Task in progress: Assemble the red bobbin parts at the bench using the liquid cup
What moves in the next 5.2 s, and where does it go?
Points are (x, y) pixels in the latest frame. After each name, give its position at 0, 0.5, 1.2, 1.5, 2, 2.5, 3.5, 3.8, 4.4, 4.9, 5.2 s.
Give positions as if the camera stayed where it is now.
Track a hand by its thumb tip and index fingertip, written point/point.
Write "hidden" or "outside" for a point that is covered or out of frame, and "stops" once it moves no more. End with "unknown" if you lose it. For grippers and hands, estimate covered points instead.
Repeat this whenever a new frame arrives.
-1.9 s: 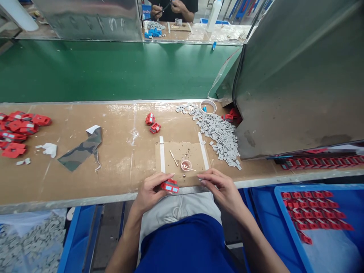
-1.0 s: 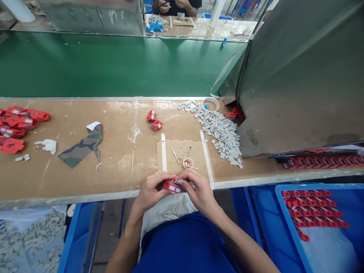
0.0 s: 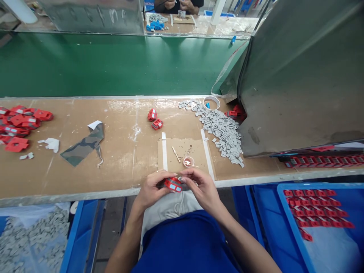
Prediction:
red plastic bobbin: (173, 184) (173, 185) (174, 189) (174, 190) (174, 189) (182, 183) (183, 185) (186, 189) (223, 204) (294, 170) (290, 159)
left hand: (176, 189)/(176, 177) (175, 188)/(177, 178) (177, 190)/(180, 181) (177, 192)/(181, 185) (174, 191)/(176, 183) (176, 188)/(177, 185) (184, 192)/(186, 179) (191, 200)/(195, 184) (228, 224)/(234, 202) (204, 187)/(217, 179) unknown
right hand: (180, 177)/(179, 176) (178, 179)/(178, 184) (180, 184)/(180, 192) (177, 188)/(180, 192) (179, 188)/(178, 186) (183, 190)/(181, 181) (191, 190)/(187, 185) (192, 189)/(192, 196) (223, 210)/(226, 213) (297, 172)/(293, 173) (286, 159)/(281, 158)

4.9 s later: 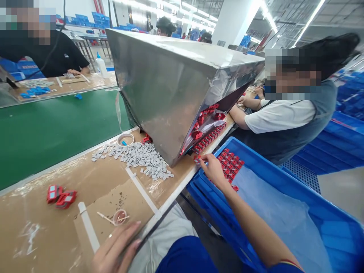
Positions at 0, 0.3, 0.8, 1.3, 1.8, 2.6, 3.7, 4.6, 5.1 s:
red plastic bobbin: (200, 159) (197, 152) hidden hidden hidden hidden hidden hidden hidden
red plastic bobbin: (67, 199) (67, 199) (63, 202) (40, 261) (81, 261) (102, 256) (107, 252) (108, 251) (106, 254)
thin applicator stick: (124, 218) (124, 218) (124, 218) (124, 218) (122, 222) (124, 217) (106, 248) (123, 217) (123, 217)
right hand: (201, 160)/(201, 162) (195, 153)/(194, 154) (193, 165)/(193, 167) (159, 200)/(161, 194) (124, 221)/(119, 226) (129, 210)/(134, 212) (112, 242)/(114, 248) (143, 185)/(140, 185) (141, 174)/(138, 176)

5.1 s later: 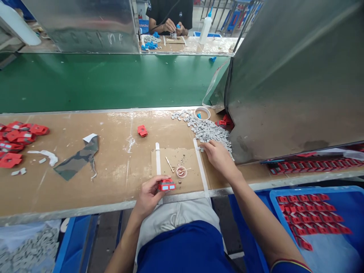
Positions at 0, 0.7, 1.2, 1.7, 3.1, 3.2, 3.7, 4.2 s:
red plastic bobbin: (167, 184) (167, 184) (167, 186) (168, 190) (168, 193) stops
small grey inserts: hidden (202, 145) (208, 166) (191, 185) (181, 191) (179, 190) (174, 189) (172, 190)
left hand: (168, 189)/(169, 180) (167, 189)/(169, 180) (168, 191)/(169, 181) (169, 194)/(171, 181) (169, 196)/(171, 183) stops
right hand: (204, 148)/(199, 148) (210, 151)/(204, 151) (212, 166)/(205, 165) (191, 185)/(187, 181) (181, 191)/(181, 194) (180, 191)/(178, 191) (177, 188)/(172, 189) (176, 188)/(173, 191)

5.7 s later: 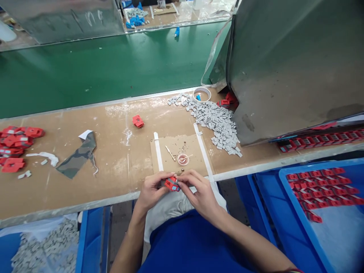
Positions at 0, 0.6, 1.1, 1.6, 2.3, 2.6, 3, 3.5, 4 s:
red plastic bobbin: (172, 184) (173, 187) (174, 190) (174, 191) (168, 187) (181, 185) (190, 186) (188, 181) (183, 187)
left hand: (173, 187)/(174, 175) (175, 188)/(178, 180) (176, 191)/(179, 184) (176, 193)/(179, 184) (168, 198)/(168, 186) (175, 190)/(178, 189) (182, 190)/(186, 190) (186, 190)/(186, 173) (187, 194)/(189, 178)
right hand: (180, 181)/(175, 180) (177, 184)/(179, 189) (174, 189)/(183, 191) (181, 191)/(181, 195) (171, 193)/(168, 180) (181, 192)/(178, 179) (190, 193)/(187, 181) (194, 187)/(192, 174) (191, 190)/(188, 190)

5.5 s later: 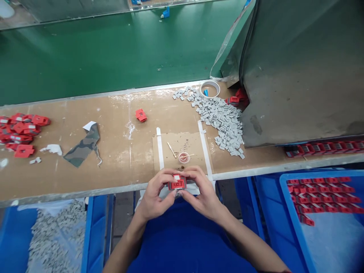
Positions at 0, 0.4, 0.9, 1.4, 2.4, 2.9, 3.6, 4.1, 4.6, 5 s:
red plastic bobbin: (177, 183) (180, 180) (181, 180) (179, 177) (285, 150) (298, 143) hidden hidden hidden hidden
red plastic bobbin: (141, 115) (141, 115) (141, 115) (141, 115) hidden hidden (144, 150) (163, 162) (165, 165) (165, 167)
left hand: (175, 190)/(177, 183) (173, 184)/(177, 185) (175, 183)/(178, 185) (181, 184)/(183, 169) unknown
right hand: (180, 189)/(179, 177) (180, 186)/(175, 173) (179, 186)/(177, 179) (187, 180)/(186, 177) (280, 153)/(279, 152) (293, 149)/(294, 142) (232, 165)/(228, 164) (190, 154)/(188, 151) (190, 152)/(191, 156) (198, 153)/(200, 159)

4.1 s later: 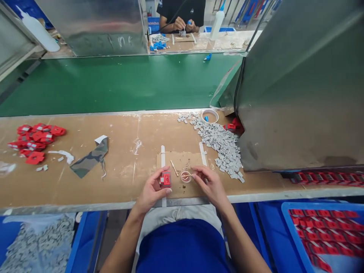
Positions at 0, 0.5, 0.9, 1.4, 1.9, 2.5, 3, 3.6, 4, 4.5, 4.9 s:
red plastic bobbin: (166, 179) (167, 182) (168, 184) (172, 187) (172, 187) (172, 187) (168, 184) stops
thin applicator stick: (191, 175) (190, 172) (193, 175) (182, 184) (178, 183) (178, 182) (191, 176) stops
small grey inserts: hidden hidden hidden hidden hidden hidden hidden (218, 160) (217, 160) (211, 172) (208, 176)
left hand: (172, 188)/(169, 167) (170, 189)/(168, 174) (160, 185)/(170, 179) (173, 190)/(173, 183) (173, 191)/(174, 183) (171, 191)/(175, 184) (171, 188)/(171, 181) stops
right hand: (193, 174)/(190, 170) (193, 171)/(194, 175) (200, 173)/(201, 179) (188, 183)/(190, 189) (181, 182)/(183, 188) (181, 182)/(183, 187) (195, 176)/(195, 180) (220, 162)/(216, 160) (219, 162)/(216, 160) (211, 174)/(206, 170) (210, 176)/(206, 176)

